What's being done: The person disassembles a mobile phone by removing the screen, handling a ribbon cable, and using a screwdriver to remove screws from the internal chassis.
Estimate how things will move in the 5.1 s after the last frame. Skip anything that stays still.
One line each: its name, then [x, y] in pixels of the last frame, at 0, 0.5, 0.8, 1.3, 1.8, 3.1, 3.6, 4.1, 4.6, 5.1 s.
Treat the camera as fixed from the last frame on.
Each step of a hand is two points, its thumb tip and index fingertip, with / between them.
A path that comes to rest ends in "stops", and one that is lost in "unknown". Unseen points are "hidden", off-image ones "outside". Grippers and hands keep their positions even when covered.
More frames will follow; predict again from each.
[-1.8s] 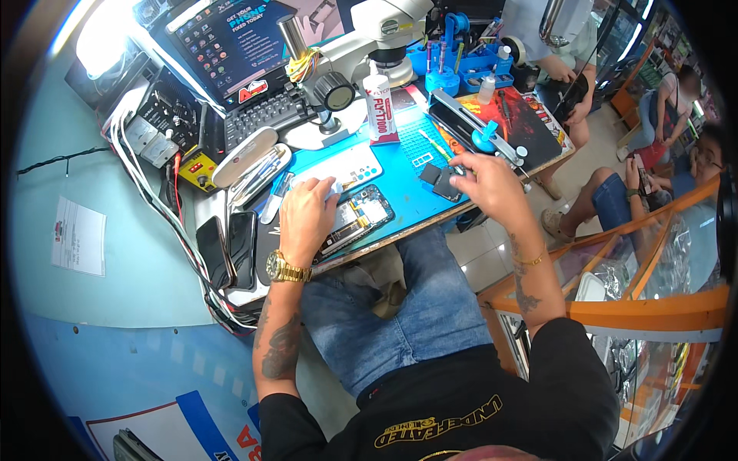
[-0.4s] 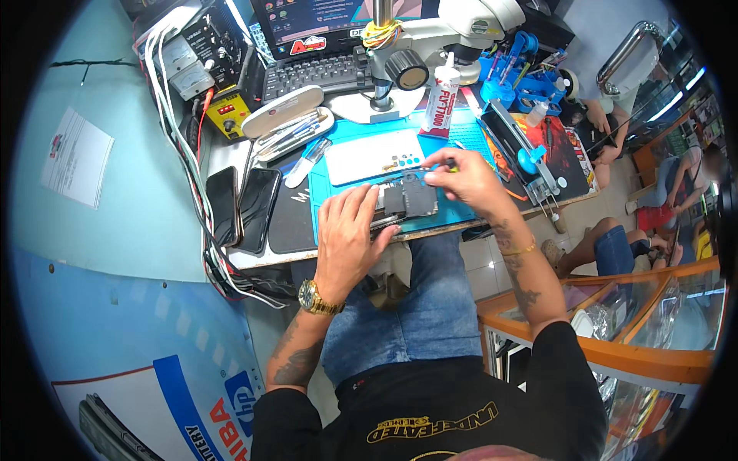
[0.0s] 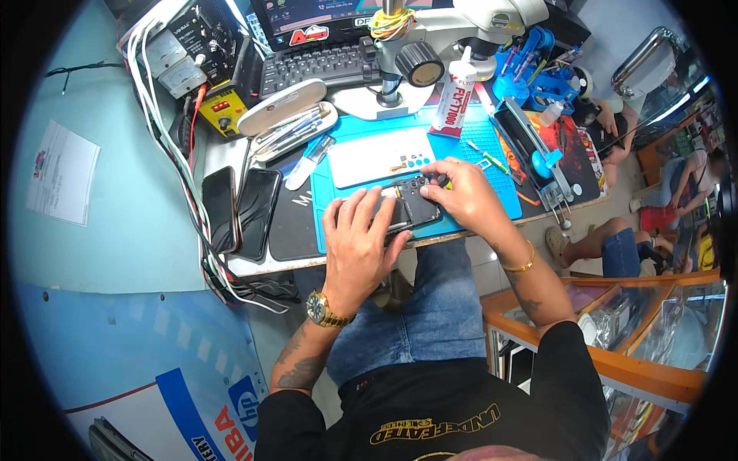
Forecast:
yellow-green precision screwdriver: [445, 182] hidden hidden hidden hidden [415, 223] [414, 229] [422, 223] [415, 233] [472, 183]
left hand: [402, 235]/[391, 199] [431, 257]/[429, 222] [417, 233]/[428, 211] [421, 233]/[429, 217] [413, 230]/[403, 181] [365, 243]/[366, 237] [356, 240]/[360, 238] [324, 238]/[318, 228] [308, 238]/[293, 210] [407, 249]/[383, 207]
right hand: [424, 191]/[424, 173] [433, 191]/[421, 178] [429, 196]/[419, 180] [420, 197]/[410, 181] [436, 189]/[420, 176] [409, 229]/[411, 219] [409, 232]/[413, 225] [418, 227]/[421, 221] [412, 240]/[414, 232] [473, 194]/[479, 181]

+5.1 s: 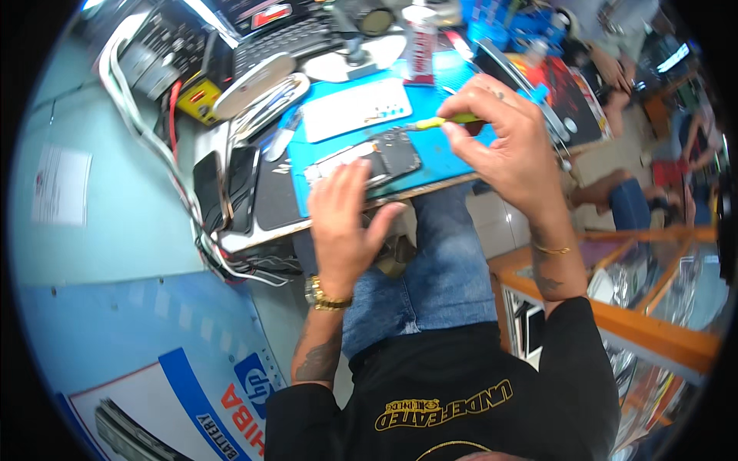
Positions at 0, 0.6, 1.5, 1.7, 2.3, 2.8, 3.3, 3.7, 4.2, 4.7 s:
yellow-green precision screwdriver: [442, 121] [404, 128] [386, 132] [381, 134] [387, 133] [385, 125] [395, 125] [402, 131] [411, 124] [410, 131]
left hand: [394, 205]/[362, 163] [399, 205]/[389, 168] [398, 193]/[403, 163] [409, 191]/[414, 163] [409, 188]/[421, 158] [408, 191]/[410, 162] [354, 162]/[352, 142] [358, 172]/[357, 168] [321, 153]/[326, 152] [330, 160]/[318, 135]
right hand: [444, 132]/[449, 119] [406, 137]/[408, 125] [375, 131]/[385, 118] [369, 132]/[371, 116] [378, 124]/[384, 114] [372, 118]/[381, 109] [389, 110]/[392, 110] [394, 114]/[393, 120] [417, 125]/[416, 115] [420, 132]/[419, 123]

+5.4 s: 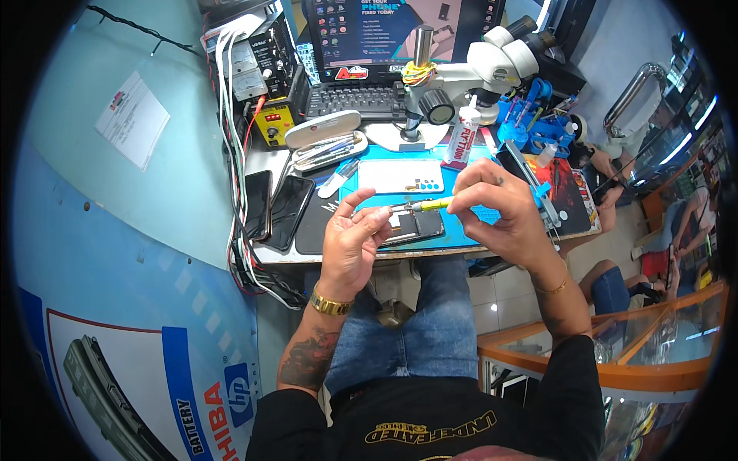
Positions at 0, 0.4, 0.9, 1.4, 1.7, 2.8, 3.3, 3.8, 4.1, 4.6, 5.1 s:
yellow-green precision screwdriver: [445, 203] [465, 180] [460, 185] [452, 182] [442, 181] [448, 180] [442, 183] [443, 179] [454, 208] [439, 223] [425, 233]
left hand: [378, 213]/[369, 189] [420, 235]/[404, 204] [428, 250]/[422, 227] [427, 249]/[421, 228] [425, 253]/[422, 227] [407, 252]/[423, 226] [403, 252]/[420, 227] [407, 223]/[398, 193] [408, 233]/[407, 212] [377, 230]/[385, 224] [376, 230]/[388, 230]
right hand: [459, 214]/[453, 208] [469, 184]/[470, 176] [465, 186]/[464, 179] [450, 188]/[452, 179] [436, 174]/[435, 165] [443, 175]/[445, 166] [431, 171]/[432, 162] [441, 179]/[438, 163] [454, 207]/[450, 190] [439, 232]/[438, 214] [430, 240]/[428, 228]

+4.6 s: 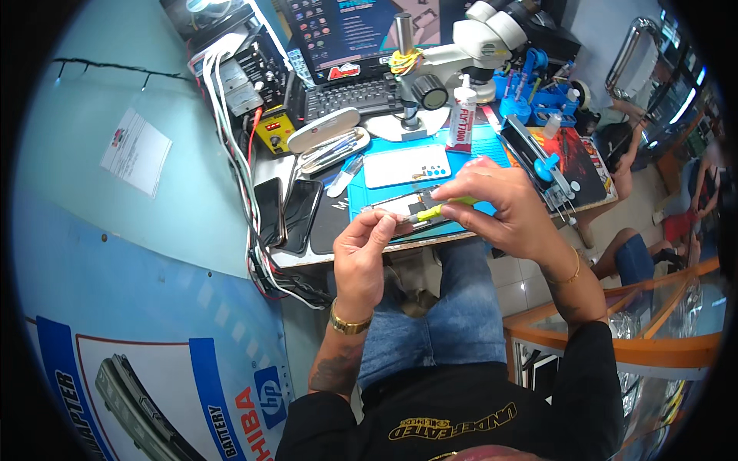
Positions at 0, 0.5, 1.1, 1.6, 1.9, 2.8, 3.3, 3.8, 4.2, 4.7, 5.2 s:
yellow-green precision screwdriver: [444, 209] [431, 219] [438, 219] [440, 220] [445, 218] [451, 230] [451, 224] [469, 203] [475, 201] [474, 201] [474, 192]
left hand: [387, 222]/[393, 215] [386, 222]/[398, 220] [374, 224]/[387, 223] [373, 227]/[386, 220] [379, 226]/[391, 221] [385, 242]/[400, 245] [397, 242]/[405, 242] [413, 238]/[405, 213] [449, 258]/[445, 222] [438, 239]/[446, 218] [440, 238]/[447, 219]
right hand: [445, 217]/[441, 199] [438, 226]/[433, 215] [450, 226]/[444, 213] [449, 224]/[445, 212] [456, 222]/[452, 210] [461, 233]/[455, 222] [461, 230]/[462, 222] [476, 213]/[482, 202] [478, 206]/[481, 199] [480, 202]/[483, 197] [477, 192]/[474, 180]

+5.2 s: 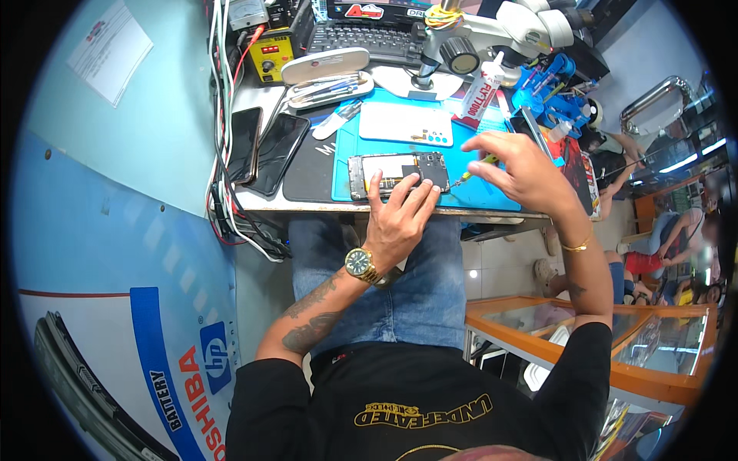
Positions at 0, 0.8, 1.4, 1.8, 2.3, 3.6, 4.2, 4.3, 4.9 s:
yellow-green precision screwdriver: [474, 169] [473, 170] [475, 173] [479, 166] [473, 179] [473, 197] [465, 181] [461, 180] [456, 176]
left hand: [422, 208]/[435, 191] [427, 207]/[435, 191] [429, 213]/[435, 191] [446, 224]/[439, 184] [421, 200]/[419, 183] [382, 187]/[403, 188] [407, 206]/[392, 164] [404, 205]/[385, 164] [406, 203]/[384, 162]
right hand: [478, 170]/[477, 157] [473, 162]/[474, 154] [474, 169]/[470, 147] [474, 155]/[477, 145] [472, 175]/[471, 164] [479, 202]/[482, 191] [469, 186]/[475, 181] [463, 185]/[469, 179] [454, 183]/[454, 176]

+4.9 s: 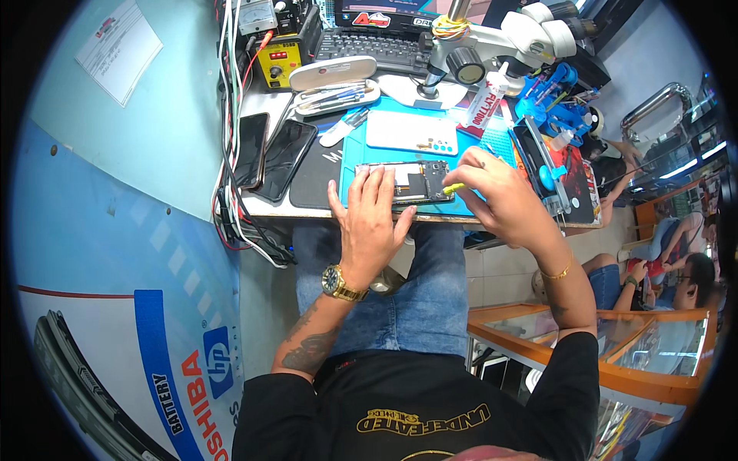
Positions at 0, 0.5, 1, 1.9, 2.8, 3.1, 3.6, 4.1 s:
yellow-green precision screwdriver: [461, 184] [460, 175] [456, 175] [456, 175] [457, 198] [469, 225] [469, 235] [455, 231]
left hand: [411, 211]/[390, 170] [425, 214]/[409, 173] [425, 214]/[410, 173] [424, 215]/[411, 175] [411, 214]/[411, 206] [428, 235]/[427, 229] [408, 230]/[415, 228] [375, 217]/[388, 217]
right hand: [460, 191]/[459, 184] [449, 181]/[446, 166] [449, 181]/[441, 165] [444, 175]/[447, 163] [461, 202]/[458, 189] [477, 226]/[477, 217] [479, 241]/[476, 230] [462, 243]/[465, 232]

